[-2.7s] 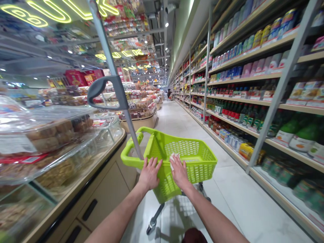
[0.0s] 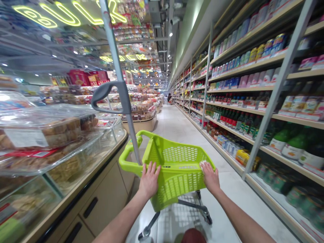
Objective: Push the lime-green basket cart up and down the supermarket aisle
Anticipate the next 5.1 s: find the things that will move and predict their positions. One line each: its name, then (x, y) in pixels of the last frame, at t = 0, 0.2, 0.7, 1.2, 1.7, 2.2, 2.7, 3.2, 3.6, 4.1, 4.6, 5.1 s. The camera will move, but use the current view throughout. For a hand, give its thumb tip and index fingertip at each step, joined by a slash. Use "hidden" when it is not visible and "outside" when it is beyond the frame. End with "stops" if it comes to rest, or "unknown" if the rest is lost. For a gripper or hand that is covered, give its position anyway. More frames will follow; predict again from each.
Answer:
crumpled white wipe: (204, 164) (194, 164) (190, 164) (169, 164) (154, 139) (135, 152) (128, 127) (147, 159) (164, 161) (181, 164) (175, 164) (176, 164)
right hand: (208, 174)/(201, 165) (195, 173)/(191, 163) (198, 176)/(188, 165) (177, 175)/(168, 165) (161, 150)/(155, 140) (142, 164)/(133, 161) (135, 141)/(126, 138) (150, 172)/(143, 164) (168, 172)/(160, 162) (184, 173)/(177, 163) (180, 174)/(173, 165) (179, 177)/(172, 168)

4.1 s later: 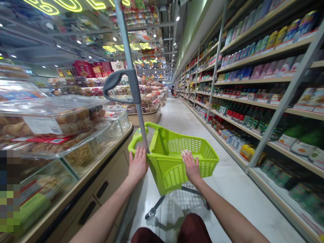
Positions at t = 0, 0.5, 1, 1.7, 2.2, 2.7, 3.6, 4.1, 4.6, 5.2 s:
crumpled white wipe: (185, 155) (180, 154) (180, 155) (196, 155) (197, 155) (163, 172) (150, 162) (147, 161) (155, 167) (165, 172)
left hand: (147, 161)/(145, 149) (160, 165)/(163, 154) (159, 166)/(164, 155) (160, 165)/(164, 154) (165, 166)/(167, 152) (163, 171)/(161, 166) (141, 191)/(140, 175) (144, 197)/(143, 177) (148, 197)/(149, 176) (157, 197)/(159, 177)
right hand: (188, 164)/(182, 154) (184, 164)/(178, 156) (183, 167)/(176, 158) (200, 167)/(193, 157) (198, 158)/(197, 153) (162, 179)/(163, 164) (150, 176)/(143, 169) (152, 169)/(145, 161) (160, 175)/(153, 166) (173, 180)/(165, 170)

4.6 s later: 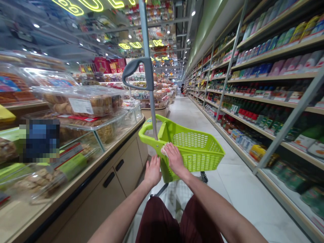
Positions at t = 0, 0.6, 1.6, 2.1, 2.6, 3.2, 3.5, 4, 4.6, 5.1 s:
crumpled white wipe: (165, 149) (174, 155) (188, 154) (199, 154) (208, 159) (211, 165) (221, 155) (220, 156) (204, 152) (192, 169)
left hand: (158, 173)/(159, 157) (166, 175)/(168, 160) (178, 175)/(181, 162) (187, 173)/(190, 161) (194, 173)/(197, 161) (203, 174)/(206, 164) (207, 174)/(210, 164) (201, 172)/(205, 162) (192, 170)/(195, 161) (183, 173)/(186, 164)
right hand: (170, 156)/(164, 148) (180, 162)/(174, 154) (191, 163)/(185, 156) (203, 162)/(199, 153) (212, 169)/(208, 159) (216, 173)/(211, 164) (225, 165)/(221, 155) (222, 165)/(221, 154) (207, 161)/(204, 151) (195, 174)/(189, 167)

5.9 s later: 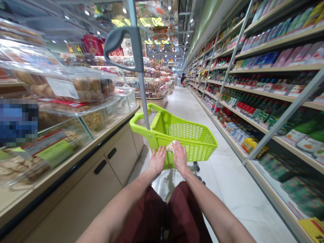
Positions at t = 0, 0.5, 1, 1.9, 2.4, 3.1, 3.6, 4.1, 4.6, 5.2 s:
lime-green shopping cart: (175, 138) (175, 138) (175, 138) (176, 141) (173, 140) (166, 138) (160, 137) (155, 136) stops
crumpled white wipe: (172, 146) (161, 152) (151, 154) (159, 132) (165, 132) (156, 95) (159, 117) (164, 127) (173, 126) (169, 128)
left hand: (162, 160)/(166, 151) (149, 161)/(154, 150) (141, 159)/(145, 147) (138, 136)/(142, 127) (144, 136)/(147, 129) (152, 144)/(155, 129) (154, 146)/(154, 128) (157, 145)/(156, 128) (151, 143)/(150, 126) (138, 141)/(136, 126)
right hand: (177, 154)/(172, 144) (168, 157)/(161, 149) (155, 158)/(149, 153) (166, 139)/(160, 131) (171, 137)/(167, 130) (163, 107)/(154, 100) (163, 122)/(157, 118) (166, 134)/(160, 128) (177, 133)/(173, 125) (173, 135)/(168, 127)

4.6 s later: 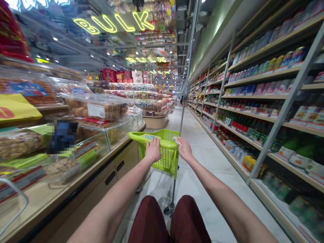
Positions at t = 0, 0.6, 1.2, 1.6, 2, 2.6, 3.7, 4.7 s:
lime-green shopping cart: (161, 148) (162, 150) (163, 151) (165, 152) (169, 152) stops
crumpled white wipe: (177, 140) (174, 141) (174, 140) (179, 141) (182, 141) (184, 140) (177, 139) (158, 142)
left hand: (159, 153)/(158, 139) (149, 152)/(147, 139) (149, 153)/(150, 140) (151, 157)/(154, 142) (155, 157)/(159, 143) (154, 157)/(158, 143) (152, 156)/(156, 143) (156, 147)/(158, 136)
right hand: (180, 145)/(177, 139) (177, 146)/(173, 140) (176, 145)/(172, 138) (183, 147)/(179, 141) (185, 145)/(182, 139) (187, 147)/(183, 139) (180, 146)/(176, 139) (171, 141)/(168, 141)

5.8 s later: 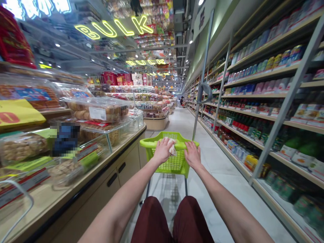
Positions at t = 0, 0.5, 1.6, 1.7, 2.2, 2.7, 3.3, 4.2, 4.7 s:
lime-green shopping cart: (170, 153) (173, 155) (176, 155) (176, 155) (176, 155) (175, 156) (176, 156) (177, 156) (178, 158)
crumpled white wipe: (172, 146) (174, 146) (182, 148) (182, 148) (154, 139) (185, 142) (185, 142) (168, 143) (168, 147)
left hand: (170, 151)/(174, 143) (173, 150)/(175, 142) (184, 152)/(179, 144) (182, 149)/(180, 144) (149, 139)/(149, 134) (182, 144)/(184, 141) (186, 153)/(189, 145) (166, 152)/(169, 141) (170, 159)/(167, 143)
right hand: (186, 150)/(185, 143) (192, 153)/(190, 145) (195, 153)/(193, 146) (195, 153)/(193, 146) (195, 154)/(193, 146) (195, 155)/(193, 146) (195, 155)/(194, 147) (195, 153)/(193, 146) (168, 149)/(167, 143)

